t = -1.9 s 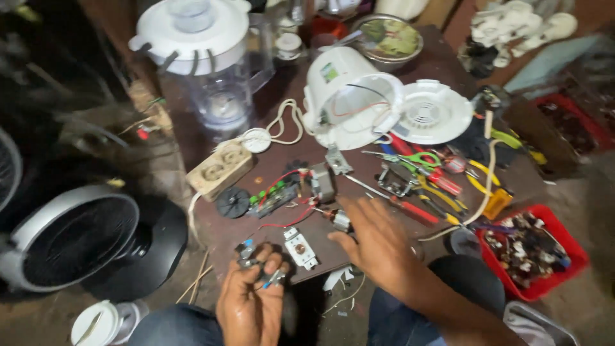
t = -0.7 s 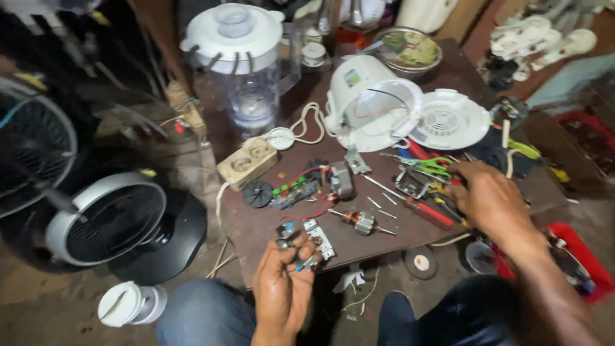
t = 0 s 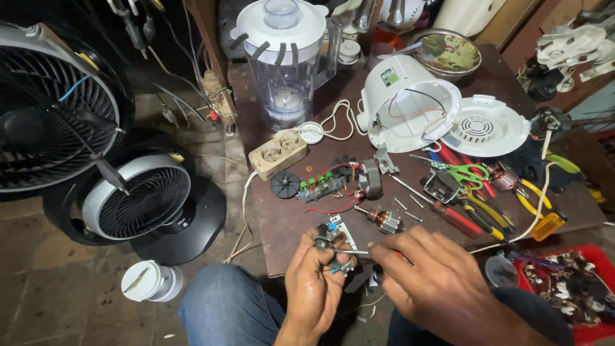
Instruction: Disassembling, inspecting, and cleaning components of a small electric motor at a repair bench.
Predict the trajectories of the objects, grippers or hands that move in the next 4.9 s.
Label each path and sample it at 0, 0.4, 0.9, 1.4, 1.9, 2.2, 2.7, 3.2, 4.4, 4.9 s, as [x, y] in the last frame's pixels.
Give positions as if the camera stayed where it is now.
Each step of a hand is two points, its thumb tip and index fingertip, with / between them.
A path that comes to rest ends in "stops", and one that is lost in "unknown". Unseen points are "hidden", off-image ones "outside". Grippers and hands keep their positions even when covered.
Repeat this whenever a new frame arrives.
metal motor end bracket with blue capacitors: [333, 250] [334, 251] [334, 250] [340, 249] [340, 251] [342, 252] [312, 242] [310, 237] [332, 238] [334, 239]
copper-wound motor rotor: [385, 221] [385, 221] [385, 221] [385, 221] [385, 221] [385, 221] [385, 221] [387, 221] [367, 252] [369, 256]
small screwdriver with translucent red handle: [382, 255] [382, 256] [384, 256] [374, 257] [367, 260] [374, 259] [413, 198] hidden [399, 212] [399, 212]
left hand: [331, 253]/[322, 237] [334, 252]/[323, 246] [329, 246]/[324, 240] [333, 248]/[327, 240] [335, 250]/[328, 244] [337, 250]/[331, 247] [306, 243]/[304, 234] [306, 237]/[308, 225] [327, 243]/[322, 242] [325, 246]/[323, 238]
right hand: [392, 264]/[373, 250] [388, 264]/[370, 251] [387, 264]/[371, 248] [384, 268]/[373, 248] [385, 284]/[368, 253] [389, 272]/[377, 264] [428, 211]/[418, 197] [381, 238]/[389, 210] [362, 271]/[362, 237] [365, 271]/[364, 240]

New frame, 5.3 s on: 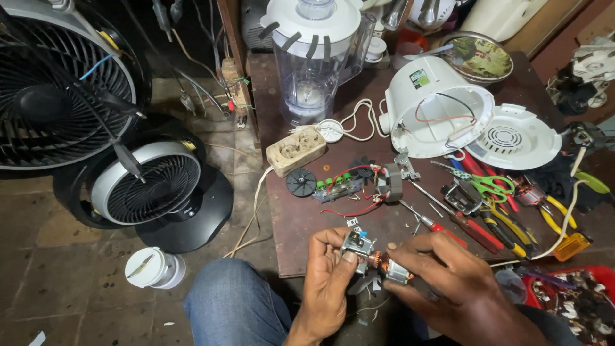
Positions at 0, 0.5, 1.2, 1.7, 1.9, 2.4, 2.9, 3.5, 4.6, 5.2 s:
metal motor end bracket with blue capacitors: [358, 247] [357, 249] [362, 250] [363, 249] [362, 248] [364, 247] [367, 263] [347, 259] [363, 268] [318, 244]
copper-wound motor rotor: [393, 268] [394, 271] [391, 270] [389, 267] [389, 261] [388, 252] [389, 247] [348, 231] [344, 268] [307, 250]
left hand: [350, 256]/[344, 247] [349, 256]/[341, 249] [353, 260]/[345, 249] [353, 260]/[346, 247] [359, 267]/[348, 243] [356, 264]/[351, 238] [345, 248]/[361, 227] [318, 253]/[332, 224] [331, 249]/[361, 236] [267, 233]/[308, 216]
right hand: [388, 287]/[386, 257] [387, 291]/[394, 256] [385, 290]/[390, 253] [383, 290]/[393, 248] [385, 282]/[394, 241] [384, 275]/[393, 236] [394, 273]/[396, 233] [348, 301]/[356, 198] [408, 279]/[385, 223] [507, 196]/[501, 189]

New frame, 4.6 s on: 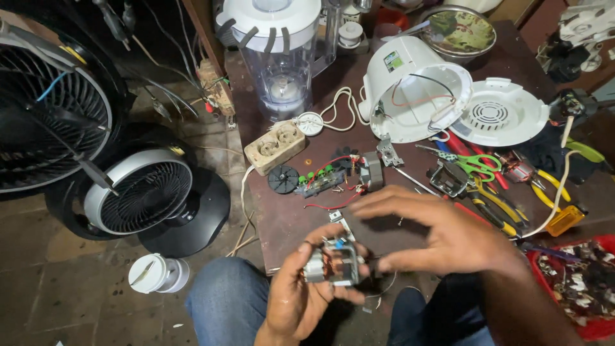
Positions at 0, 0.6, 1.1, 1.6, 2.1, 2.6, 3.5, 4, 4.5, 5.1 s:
metal motor end bracket with blue capacitors: [344, 262] [299, 241] [279, 228] [304, 230] [312, 247] stops
copper-wound motor rotor: [318, 265] [277, 254] [259, 244] [282, 249] [289, 263] stops
small screwdriver with translucent red handle: [375, 218] [375, 218] [375, 218] [375, 218] [405, 219] [347, 247] [355, 250] [344, 263] [347, 278] [360, 275]
left hand: [310, 246]/[342, 230] [247, 235]/[288, 214] [267, 207]/[287, 209] [265, 237]/[302, 209] [274, 234]/[318, 220] [279, 241]/[320, 221] [279, 250]/[321, 220] [276, 248]/[317, 219] [275, 248]/[321, 216] [278, 247]/[319, 221]
right hand: [382, 271]/[357, 216] [489, 176]/[483, 169] [519, 173]/[512, 167] [430, 223]/[428, 212] [416, 234]/[446, 211] [340, 278]/[364, 244] [342, 269]/[363, 243] [338, 276]/[349, 250] [349, 296]/[353, 269] [359, 274]/[344, 258]

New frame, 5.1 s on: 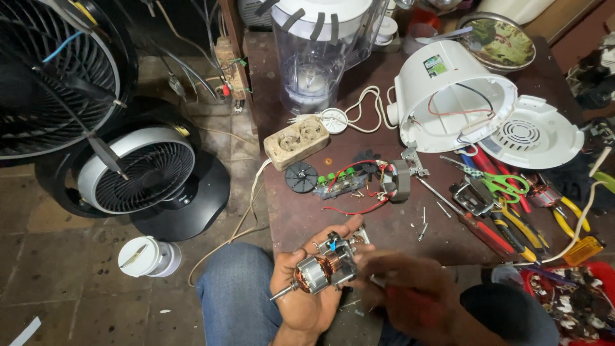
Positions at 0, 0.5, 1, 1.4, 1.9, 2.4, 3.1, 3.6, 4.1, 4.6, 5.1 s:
metal motor end bracket with blue capacitors: [337, 259] [341, 258] [338, 257] [340, 257] [331, 251] [289, 237] [299, 235] [308, 237] [312, 240] [327, 245] [349, 260]
copper-wound motor rotor: [312, 274] [315, 271] [314, 271] [316, 271] [305, 269] [295, 259] [283, 248] [287, 255] [289, 254] [303, 253] [321, 263]
small screwdriver with translucent red handle: [396, 295] [396, 276] [391, 277] [393, 282] [432, 247] [422, 215] [419, 211] stops
blue utility knife: [468, 161] [468, 161] [468, 161] [468, 161] [468, 161] [468, 161] [468, 161] [475, 159] [484, 157] [534, 196] [441, 256]
left hand: [300, 252]/[345, 228] [302, 248]/[348, 226] [300, 245]/[351, 225] [302, 246]/[347, 224] [294, 242]/[340, 227] [284, 215]/[297, 218] [268, 226]/[299, 208] [276, 230]/[310, 207] [275, 231]/[314, 209] [281, 220]/[331, 208] [301, 227]/[357, 227]
right hand: [387, 290]/[371, 271] [372, 293]/[392, 260] [366, 289]/[388, 263] [362, 291]/[385, 270] [425, 262]/[416, 246] [445, 228]/[437, 213] [547, 195]/[517, 182] [476, 161]/[495, 178] [489, 175]/[517, 181] [537, 251]/[524, 184] [442, 274]/[438, 258]

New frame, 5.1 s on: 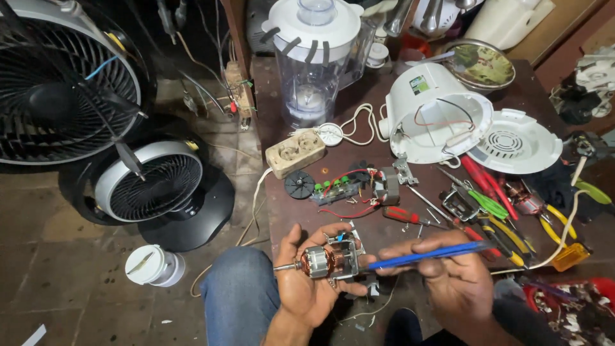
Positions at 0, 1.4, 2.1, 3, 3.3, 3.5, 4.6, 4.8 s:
metal motor end bracket with blue capacitors: [343, 259] [354, 265] [353, 268] [348, 268] stops
copper-wound motor rotor: [317, 261] [328, 269] [328, 272] [324, 273] stops
blue utility knife: [428, 255] [419, 260] [418, 264] [420, 260] [422, 258] [427, 259] [409, 281] [409, 280]
left hand: [299, 228]/[351, 228] [314, 235]/[363, 239] [318, 237]/[361, 241] [318, 240]/[360, 241] [318, 240]/[360, 241] [319, 240]/[359, 242] [321, 245]/[357, 242] [321, 245]/[357, 243]
right hand: [423, 264]/[420, 251] [387, 271]/[381, 263] [391, 278]/[379, 273] [389, 281]/[379, 273] [391, 277]/[383, 271] [400, 277]/[393, 266] [376, 302]/[373, 271] [374, 296]/[375, 275]

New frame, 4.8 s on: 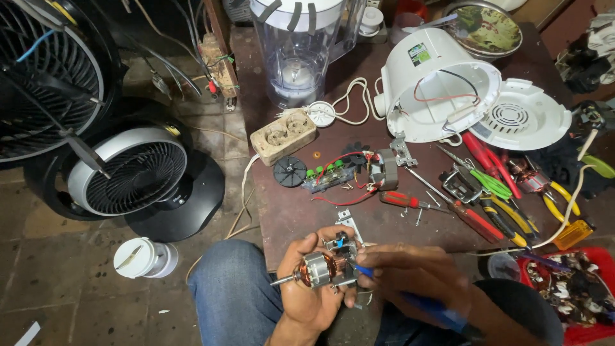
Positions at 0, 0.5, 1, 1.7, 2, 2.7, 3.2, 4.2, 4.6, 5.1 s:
metal motor end bracket with blue capacitors: [342, 261] [341, 263] [340, 261] [318, 249] [324, 252] [339, 256] [348, 259] [348, 262] [345, 261] [337, 255]
copper-wound motor rotor: [316, 270] [316, 271] [316, 271] [294, 261] [300, 262] [312, 267] [320, 273] [322, 275] [320, 273] [314, 267]
small screwdriver with translucent red handle: [407, 201] [407, 201] [407, 201] [407, 201] [402, 200] [408, 283] [404, 292] [403, 303] [412, 301] [405, 286]
blue utility knife: [413, 300] [411, 305] [399, 310] [441, 181] [437, 183] stops
left hand: [313, 237]/[352, 233] [315, 240]/[353, 234] [314, 240]/[352, 234] [288, 234]/[323, 219] [297, 232]/[334, 222] [307, 234]/[347, 227] [313, 239]/[353, 225] [321, 245]/[357, 235] [315, 236]/[352, 233] [307, 229]/[340, 225]
right hand: [371, 294]/[372, 274] [373, 298]/[371, 278] [381, 313]/[369, 280] [469, 198]/[448, 160] [410, 210]/[403, 190] [404, 297]/[384, 274] [380, 300]/[369, 274] [382, 298]/[372, 282] [393, 283]/[371, 269] [372, 295]/[382, 279]

